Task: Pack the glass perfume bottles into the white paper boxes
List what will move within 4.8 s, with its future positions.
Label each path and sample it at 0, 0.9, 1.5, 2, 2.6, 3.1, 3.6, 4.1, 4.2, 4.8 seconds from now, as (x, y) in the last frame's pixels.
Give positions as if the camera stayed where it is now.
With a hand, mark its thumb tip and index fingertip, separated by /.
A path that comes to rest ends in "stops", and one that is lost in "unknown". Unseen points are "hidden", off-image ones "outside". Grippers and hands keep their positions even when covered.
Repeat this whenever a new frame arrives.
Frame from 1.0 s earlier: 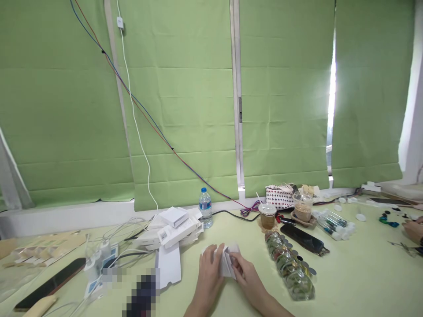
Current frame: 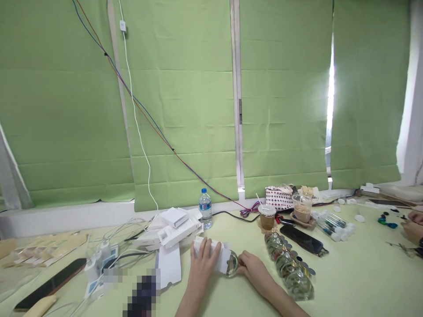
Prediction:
white paper box with barcode: (211, 254) (210, 251) (193, 249) (201, 250) (205, 251) (238, 228) (208, 244) stops
round glass perfume bottle with gold cap: (232, 265) (229, 267) (238, 262) (238, 262) (238, 262) (238, 262) (238, 262) (234, 261) (238, 263) (240, 259)
white folded cardboard insert: hidden (228, 255) (209, 262) hidden hidden (207, 249) (186, 246) (187, 264) stops
left hand: (209, 255)/(219, 245) (206, 257)/(216, 242) (183, 240)/(187, 234) (196, 243)/(202, 239) (201, 246)/(194, 245) (210, 252)/(194, 238) (186, 246)/(186, 241) (225, 273)/(235, 253) (236, 279)/(241, 250) (237, 269)/(242, 248)
right hand: (241, 267)/(238, 269) (236, 254)/(236, 261) (221, 252)/(216, 246) (219, 262)/(216, 248) (218, 261)/(218, 259) (243, 230)/(241, 231) (224, 239)/(224, 244) (243, 267)/(241, 263) (247, 266)/(242, 265) (251, 269)/(246, 266)

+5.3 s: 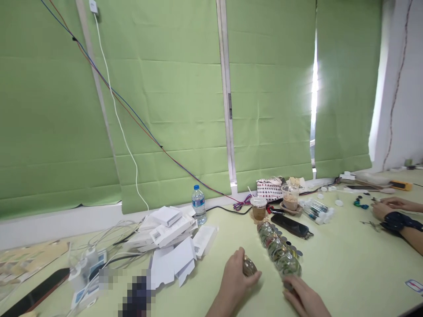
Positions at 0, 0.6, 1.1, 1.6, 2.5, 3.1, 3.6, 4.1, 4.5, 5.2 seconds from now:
white paper box with barcode: (204, 240) (204, 240) (204, 240) (205, 239) (230, 248) (218, 222) stops
round glass perfume bottle with gold cap: (249, 267) (295, 275) (296, 278) stops
white folded cardboard insert: (182, 261) (182, 261) (182, 261) (182, 261) (199, 266) (202, 271) (215, 250) (227, 217) stops
left hand: (259, 273)/(249, 257) (289, 290)/(289, 270) (298, 295)/(289, 268) (210, 258)/(209, 240) (206, 250)/(199, 240) (197, 265)/(192, 248) (203, 251)/(198, 246) (208, 262)/(209, 257) (210, 272)/(217, 265) (214, 270)/(222, 268)
right hand: (285, 290)/(280, 286) (312, 264)/(307, 249) (323, 271)/(317, 258) (239, 310)/(234, 311) (235, 240)/(235, 248) (225, 232)/(224, 234) (221, 243)/(222, 240) (226, 236)/(225, 240) (226, 242)/(222, 233) (227, 245)/(222, 240)

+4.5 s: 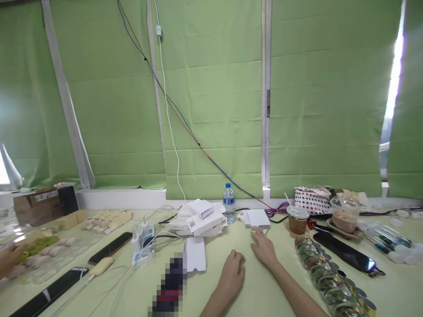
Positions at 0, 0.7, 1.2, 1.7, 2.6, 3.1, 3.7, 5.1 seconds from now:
white paper box with barcode: (250, 220) (250, 220) (250, 220) (250, 220) (248, 257) (248, 255) (234, 229) (247, 250)
white folded cardboard insert: (258, 217) (258, 217) (258, 217) (258, 217) (248, 241) (253, 241) (263, 233) (263, 233)
left hand: (239, 269)/(245, 264) (243, 268)/(251, 269) (243, 268)/(251, 270) (243, 270)/(252, 270) (246, 266)/(235, 240) (241, 265)/(240, 236) (232, 240)/(220, 227) (241, 245)/(230, 225)
right hand: (255, 243)/(251, 233) (256, 247)/(250, 240) (256, 248)/(249, 241) (259, 235)/(257, 229) (261, 239)/(267, 235) (264, 236)/(263, 240) (271, 238)/(275, 230) (254, 248)/(257, 231)

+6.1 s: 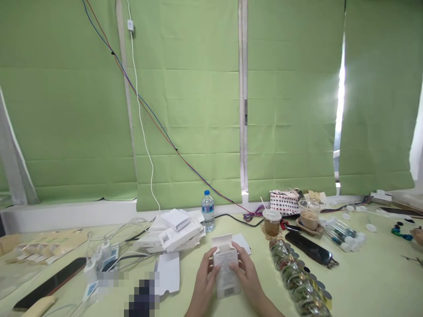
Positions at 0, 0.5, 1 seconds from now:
white paper box with barcode: (226, 269) (225, 266) (228, 257)
right hand: (233, 263)/(231, 245) (236, 261)/(232, 244) (241, 257)/(232, 245)

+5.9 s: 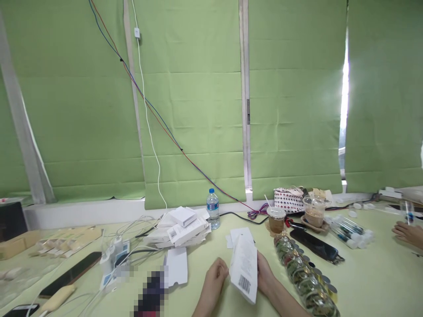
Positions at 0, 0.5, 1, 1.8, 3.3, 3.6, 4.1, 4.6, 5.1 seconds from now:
white paper box with barcode: (244, 268) (234, 283) (233, 271) (235, 278) (224, 251) (222, 256) (221, 253) (226, 252) (227, 249)
left hand: (231, 266)/(225, 270) (224, 261)/(220, 269) (219, 254)/(220, 271) (233, 267)/(227, 251) (215, 254)/(212, 246) (216, 254)/(211, 246) (212, 251)/(206, 246) (210, 249)/(209, 242) (203, 248)/(222, 250)
right hand: (247, 245)/(246, 254) (240, 251)/(240, 259) (244, 247)/(245, 256) (241, 248)/(237, 254) (236, 263)/(228, 252) (237, 258)/(231, 253) (241, 250)/(235, 249) (243, 250)/(246, 257) (244, 251)/(247, 258)

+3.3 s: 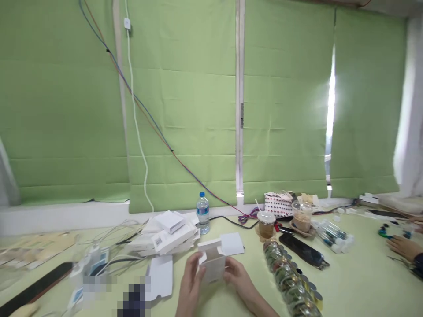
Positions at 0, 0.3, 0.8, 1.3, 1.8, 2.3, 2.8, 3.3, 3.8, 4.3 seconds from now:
white paper box with barcode: (213, 262) (207, 269) (207, 265) (212, 263) (214, 259) (216, 267) (219, 274) (207, 264) (198, 292) (191, 290)
left hand: (203, 265)/(200, 255) (204, 266)/(199, 256) (200, 262)/(193, 256) (197, 260)/(197, 251) (190, 258)/(211, 259) (209, 268)/(213, 273) (205, 269)/(200, 271) (212, 268)/(203, 257) (199, 272)/(193, 269) outside
right hand: (225, 275)/(217, 262) (226, 269)/(220, 263) (231, 260)/(225, 259) (233, 259)/(235, 267) (233, 261)/(236, 268) (230, 262)/(232, 268) (230, 264)/(231, 260) (226, 267)/(227, 264) (221, 251)/(226, 236) (243, 250)/(239, 241)

